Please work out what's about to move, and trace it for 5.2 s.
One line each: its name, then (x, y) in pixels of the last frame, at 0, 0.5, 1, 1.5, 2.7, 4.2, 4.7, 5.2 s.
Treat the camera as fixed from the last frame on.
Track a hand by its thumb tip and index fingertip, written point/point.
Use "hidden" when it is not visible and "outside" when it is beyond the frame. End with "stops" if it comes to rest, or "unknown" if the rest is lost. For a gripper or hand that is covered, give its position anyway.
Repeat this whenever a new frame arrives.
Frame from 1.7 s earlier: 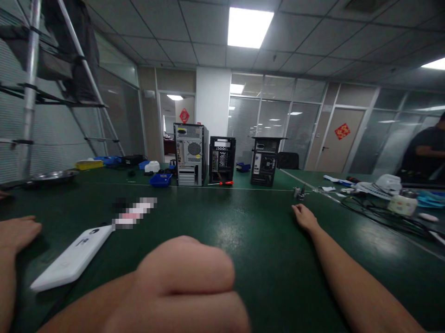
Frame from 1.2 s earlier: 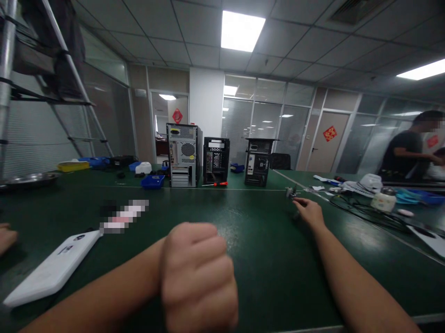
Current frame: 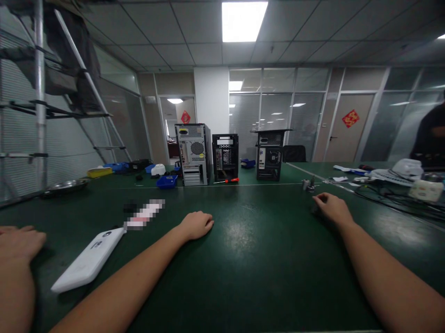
small gray metal part: (315, 208) (313, 208) (312, 208) (311, 208) (237, 224) hidden hidden (316, 208)
left hand: (215, 223)/(209, 227) (215, 223)/(209, 228) (213, 223)/(208, 228) (214, 223)/(209, 228) (235, 228)/(234, 234) (223, 228)/(215, 234) stops
right hand: (314, 198)/(316, 200) (313, 199)/(315, 200) (310, 201)/(314, 204) (310, 203)/(309, 203) (236, 233)/(229, 220) (285, 199)/(286, 204) (303, 199)/(303, 203) (316, 191)/(318, 190)

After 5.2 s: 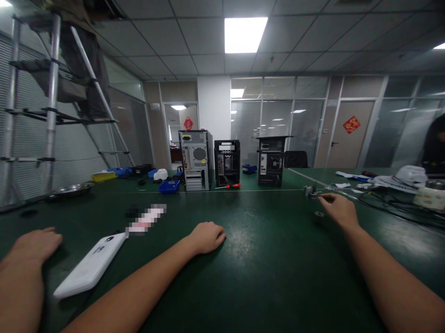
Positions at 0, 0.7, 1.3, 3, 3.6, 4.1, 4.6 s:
right hand: (319, 197)/(320, 197) (315, 208)/(314, 207) (310, 207)/(313, 209) stops

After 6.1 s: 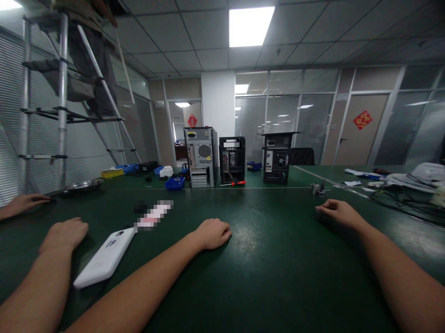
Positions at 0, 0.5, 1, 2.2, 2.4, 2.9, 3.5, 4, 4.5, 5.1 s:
small gray metal part: (319, 212) (320, 212) (319, 213) (246, 231) (243, 230) (252, 222) (249, 228) hidden hidden (327, 215)
left hand: (233, 234)/(225, 238) (233, 234)/(225, 238) (233, 234)/(225, 238) (241, 234)/(242, 236) (242, 233)/(243, 233) (242, 235)/(243, 234) (245, 238)/(235, 246) (243, 241)/(236, 244) stops
right hand: (317, 209)/(323, 211) (319, 208)/(319, 208) (316, 213)/(318, 209) (249, 237)/(238, 228) (251, 233)/(237, 225) (255, 228)/(247, 223) (249, 231)/(248, 230) (309, 202)/(310, 207) (315, 203)/(316, 206) (335, 195)/(339, 200)

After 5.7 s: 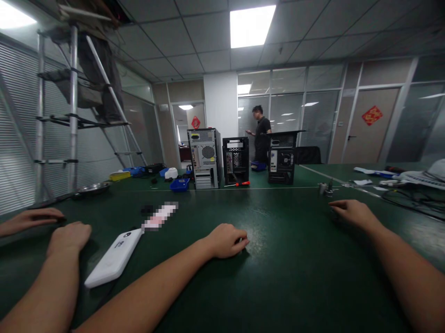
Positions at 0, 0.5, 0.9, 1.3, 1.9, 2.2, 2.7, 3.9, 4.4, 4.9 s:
small gray metal part: (334, 213) (334, 213) (332, 214) (330, 213) (261, 224) (250, 235) (264, 217) hidden hidden (330, 214)
left hand: (249, 244)/(242, 246) (249, 245)/(242, 246) (248, 245)/(242, 246) (247, 245)/(240, 247) (248, 238)/(242, 240) (248, 235)/(244, 239) (244, 234)/(245, 233) (248, 236)/(241, 243) (246, 239)/(244, 241) (247, 239)/(247, 240)
right hand: (335, 207)/(331, 205) (333, 208)/(332, 207) (329, 208)/(336, 213) (328, 209)/(328, 210) (262, 227)/(256, 221) (253, 242)/(244, 234) (265, 225)/(255, 213) (315, 205)/(313, 206) (324, 206)/(323, 208) unknown

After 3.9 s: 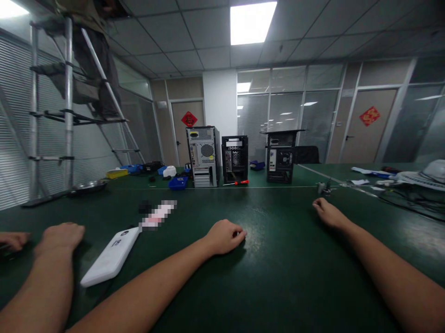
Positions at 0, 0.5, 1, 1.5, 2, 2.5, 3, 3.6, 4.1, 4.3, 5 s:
left hand: (247, 234)/(240, 242) (245, 237)/(243, 240) (246, 237)/(246, 238) (245, 238)/(246, 237) (245, 238)/(246, 237) (246, 239)/(247, 238) (245, 239)/(247, 238) (245, 240)/(246, 239) (225, 213)/(212, 196) (216, 205)/(198, 193) (237, 231)/(237, 225)
right hand: (313, 204)/(312, 205) (322, 205)/(321, 207) unknown

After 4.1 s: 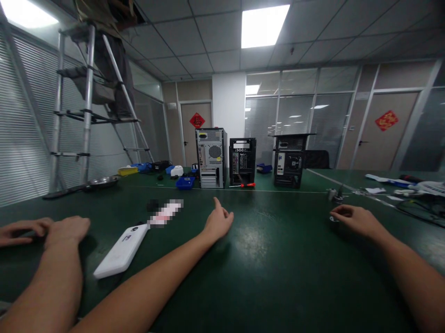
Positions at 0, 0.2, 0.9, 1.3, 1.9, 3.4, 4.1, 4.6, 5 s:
small gray metal part: (334, 218) (334, 217) (334, 217) (335, 221) (337, 219) (257, 238) (270, 225) (267, 226) hidden
left hand: (233, 215)/(220, 198) (224, 206)/(206, 194) (245, 235)/(244, 228) (245, 235)/(244, 228) (245, 234)/(245, 228) (254, 236)/(252, 239) (256, 240)/(255, 239) (257, 236)/(256, 241) (255, 239)/(258, 238)
right hand: (333, 213)/(333, 214) (333, 214)/(333, 214) (337, 215)/(334, 214) (333, 214)/(340, 218) (336, 213)/(334, 214) (260, 244)/(250, 235) (266, 234)/(260, 223) (263, 228)/(262, 227) (316, 210)/(316, 213)

